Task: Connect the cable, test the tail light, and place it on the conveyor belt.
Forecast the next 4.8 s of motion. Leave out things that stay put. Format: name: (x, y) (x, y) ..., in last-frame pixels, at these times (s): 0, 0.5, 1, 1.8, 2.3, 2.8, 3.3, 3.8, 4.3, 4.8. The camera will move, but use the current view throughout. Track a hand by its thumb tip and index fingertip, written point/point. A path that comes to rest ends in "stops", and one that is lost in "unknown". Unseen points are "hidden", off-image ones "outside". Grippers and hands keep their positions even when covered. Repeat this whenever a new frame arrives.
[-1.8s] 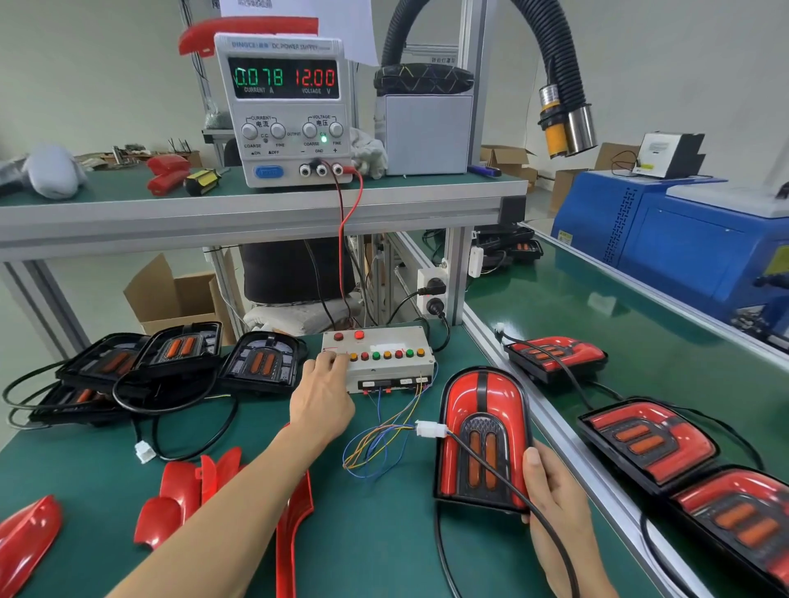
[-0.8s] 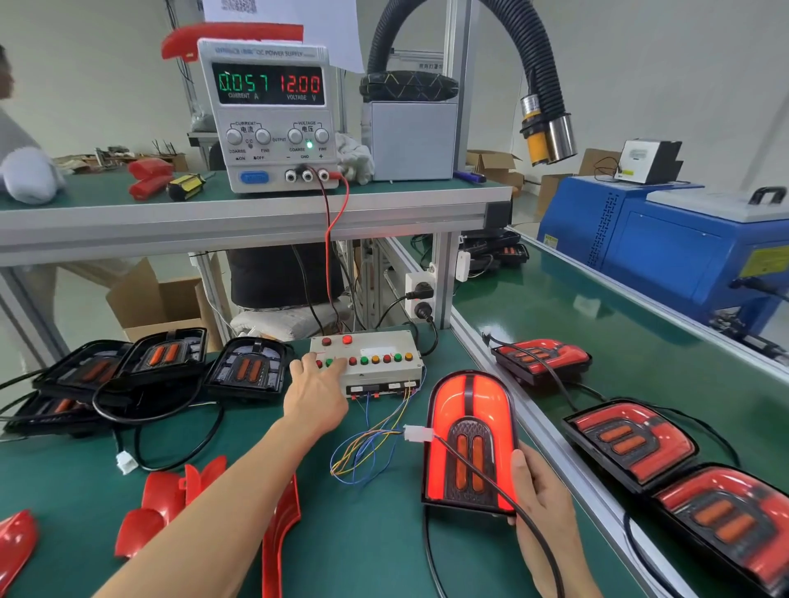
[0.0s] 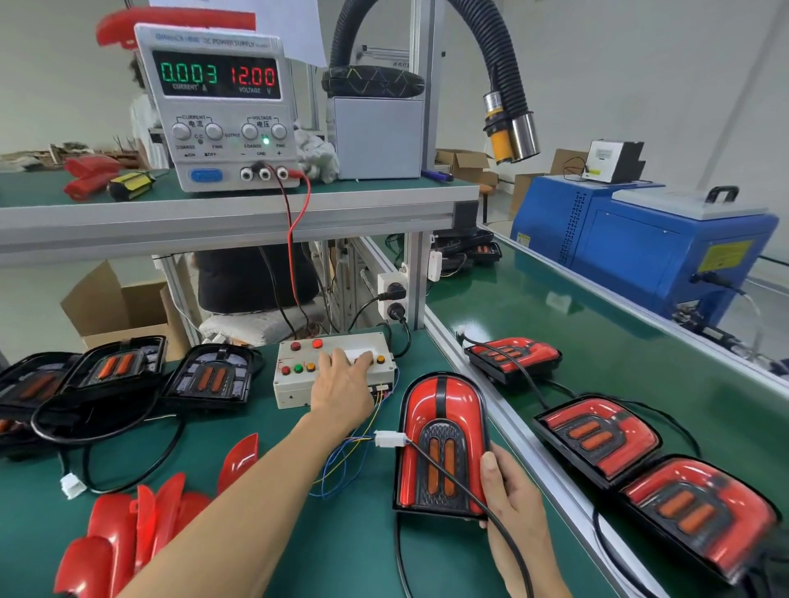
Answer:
white test connector with colored wires: (385, 439) (385, 439) (385, 439) (378, 443) (395, 446) (399, 438) (395, 436) (396, 459) (399, 510) (396, 494)
left hand: (354, 384)/(365, 349) (351, 385)/(366, 349) (353, 388)/(366, 351) (377, 443)/(377, 454) (392, 450)/(402, 447) (398, 441)/(413, 428) (392, 436)/(401, 424) (396, 459)/(410, 447) (383, 509)/(389, 505) (371, 488)/(376, 489)
right hand: (481, 452)/(468, 439) (483, 456)/(469, 437) (482, 455)/(467, 438) (488, 447)/(468, 492) (401, 433)/(421, 480) (405, 432)/(394, 467) (400, 432)/(392, 470) (399, 453)/(396, 497) (487, 459)/(474, 492) (485, 447)/(461, 464)

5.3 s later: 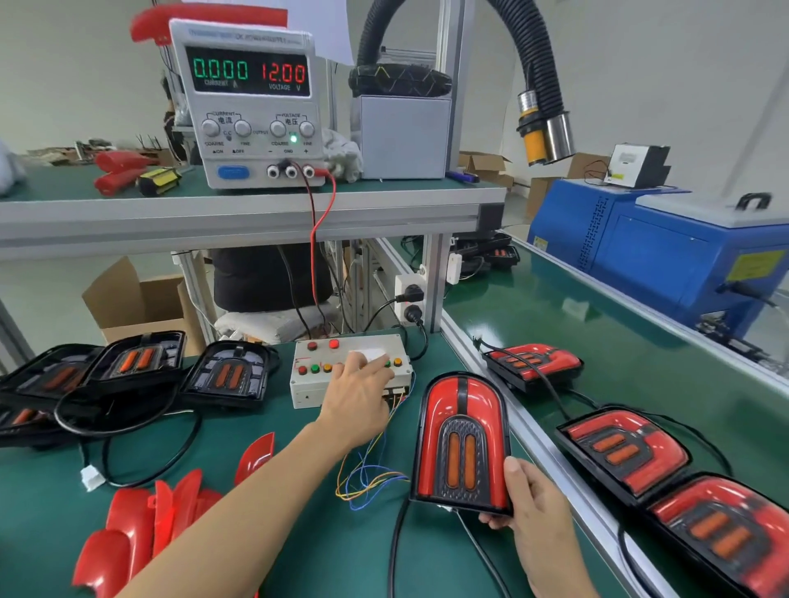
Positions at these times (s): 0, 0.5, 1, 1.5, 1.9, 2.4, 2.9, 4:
left hand: (376, 395)/(391, 369) (373, 396)/(388, 367) (377, 392)/(392, 369) (411, 470)/(410, 469) (415, 492)/(409, 484) (409, 484)/(402, 483) (422, 497)/(424, 489) (409, 494)/(398, 496)
right hand: (504, 464)/(482, 471) (503, 466)/(480, 469) (503, 465)/(479, 470) (503, 450)/(476, 472) (503, 439)/(480, 467) (459, 498)/(458, 488) (430, 507)/(441, 516) (429, 517)/(428, 516)

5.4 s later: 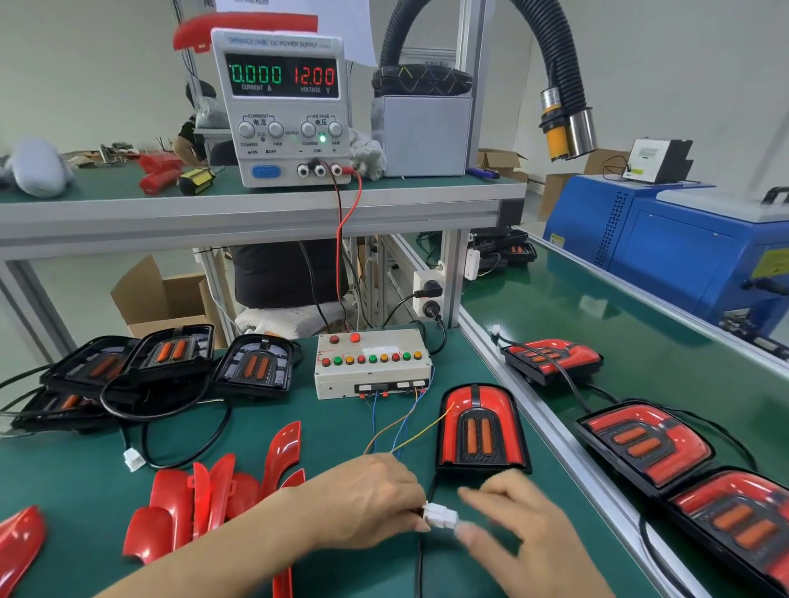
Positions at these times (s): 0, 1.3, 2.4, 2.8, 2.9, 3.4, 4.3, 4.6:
white test connector with colored wires: (434, 514) (470, 495) (470, 495) (470, 495) (470, 495) (473, 494) (474, 497) (470, 500)
left hand: (431, 514)/(408, 501) (393, 370)/(400, 353) (390, 378)/(405, 349) (411, 374)/(415, 356) (431, 391)/(433, 391) (456, 476)/(447, 458) (477, 500)/(473, 491) (472, 500)/(465, 494)
right hand: (456, 531)/(450, 502) (519, 460)/(509, 454) (517, 462)/(509, 451) (522, 457)/(511, 450) (524, 453)/(506, 452) (542, 454)/(540, 467) (479, 513)/(490, 520) (476, 518)/(493, 528)

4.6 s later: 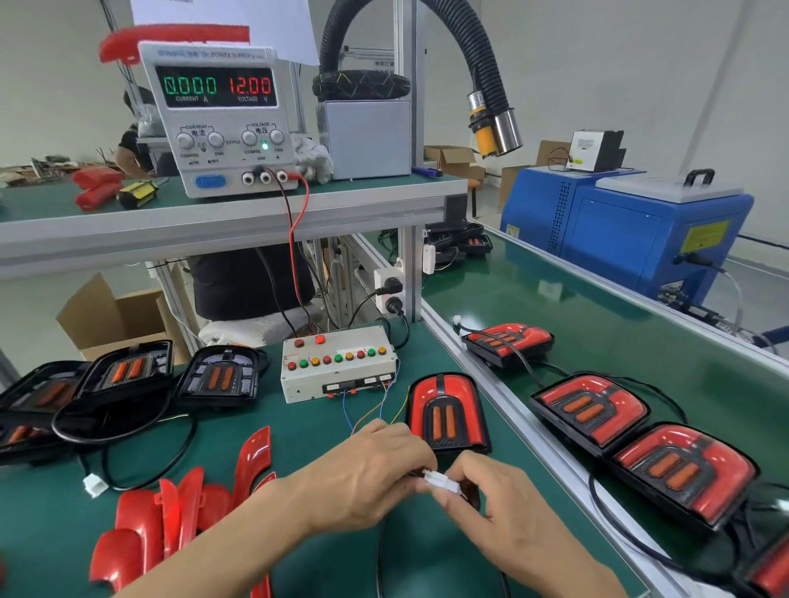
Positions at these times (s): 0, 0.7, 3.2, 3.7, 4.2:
red tail light with cable: (446, 417) (446, 417) hidden (529, 544) (409, 387)
white test connector with colored wires: (434, 478) (405, 462) hidden hidden hidden
left hand: (433, 477)/(429, 474) (409, 454)/(402, 460) unknown
right hand: (437, 493)/(454, 501) (463, 475)/(476, 483) unknown

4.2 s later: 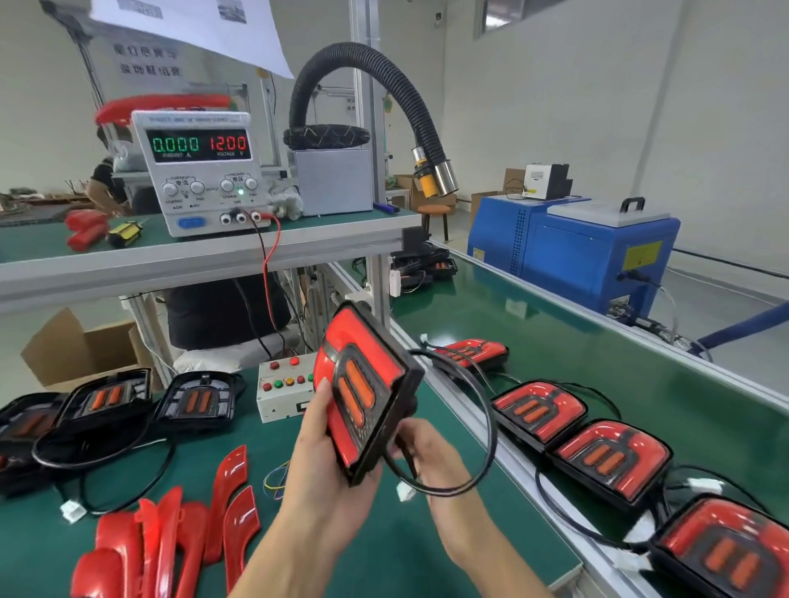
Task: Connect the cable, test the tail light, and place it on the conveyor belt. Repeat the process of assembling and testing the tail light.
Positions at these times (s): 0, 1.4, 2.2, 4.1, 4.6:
red tail light with cable: (364, 392) (465, 431) (535, 382) hidden hidden
left hand: (336, 382)/(374, 376) (402, 352)/(426, 385) (394, 469)/(423, 513) unknown
right hand: (393, 418)/(377, 456) (486, 417)/(466, 417) (548, 371)/(561, 394) unknown

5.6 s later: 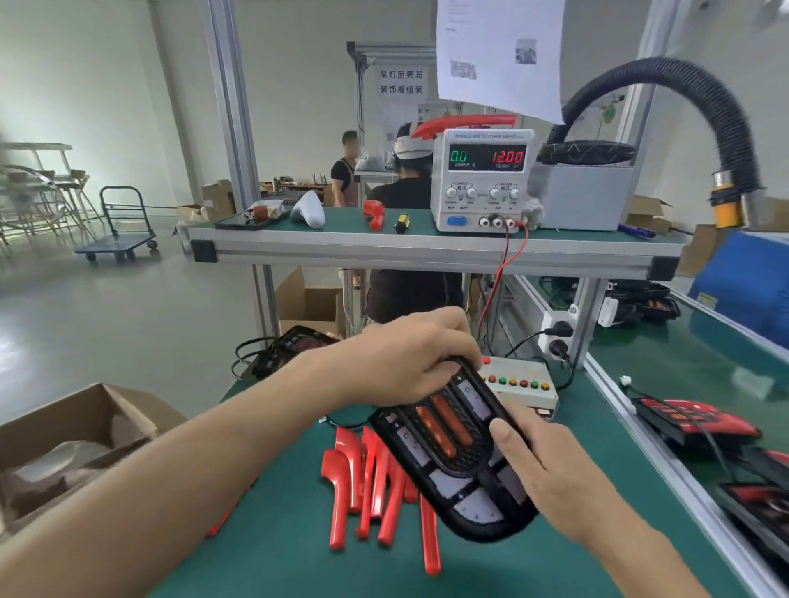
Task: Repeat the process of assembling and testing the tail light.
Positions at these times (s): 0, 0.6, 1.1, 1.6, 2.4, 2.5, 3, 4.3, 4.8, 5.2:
black tail light housing with cable: (454, 446) (525, 581) (528, 542) (479, 505) (583, 564) (593, 584) (533, 572) (381, 512) (447, 508) (484, 501)
curved red lens piece: (429, 533) (429, 533) (429, 533) (429, 533) (429, 533) (429, 533) hidden (440, 505) (539, 475) (516, 464)
left hand: (456, 365)/(477, 365) (438, 563)/(450, 555) (425, 419)/(414, 399) (372, 344)/(376, 358) (384, 384)/(402, 391) (394, 408)/(414, 432) (486, 480)/(515, 513) (322, 474)/(382, 491) (392, 469)/(436, 476) (435, 466)/(474, 482)
right hand: (494, 415)/(475, 422) (564, 553)/(538, 582) (593, 508)/(551, 530) (523, 492)/(491, 500) (575, 518)/(564, 492) (574, 536)/(565, 507) (473, 486)/(486, 473) (415, 527)/(452, 525) (539, 516)/(531, 517) (530, 487)/(523, 493)

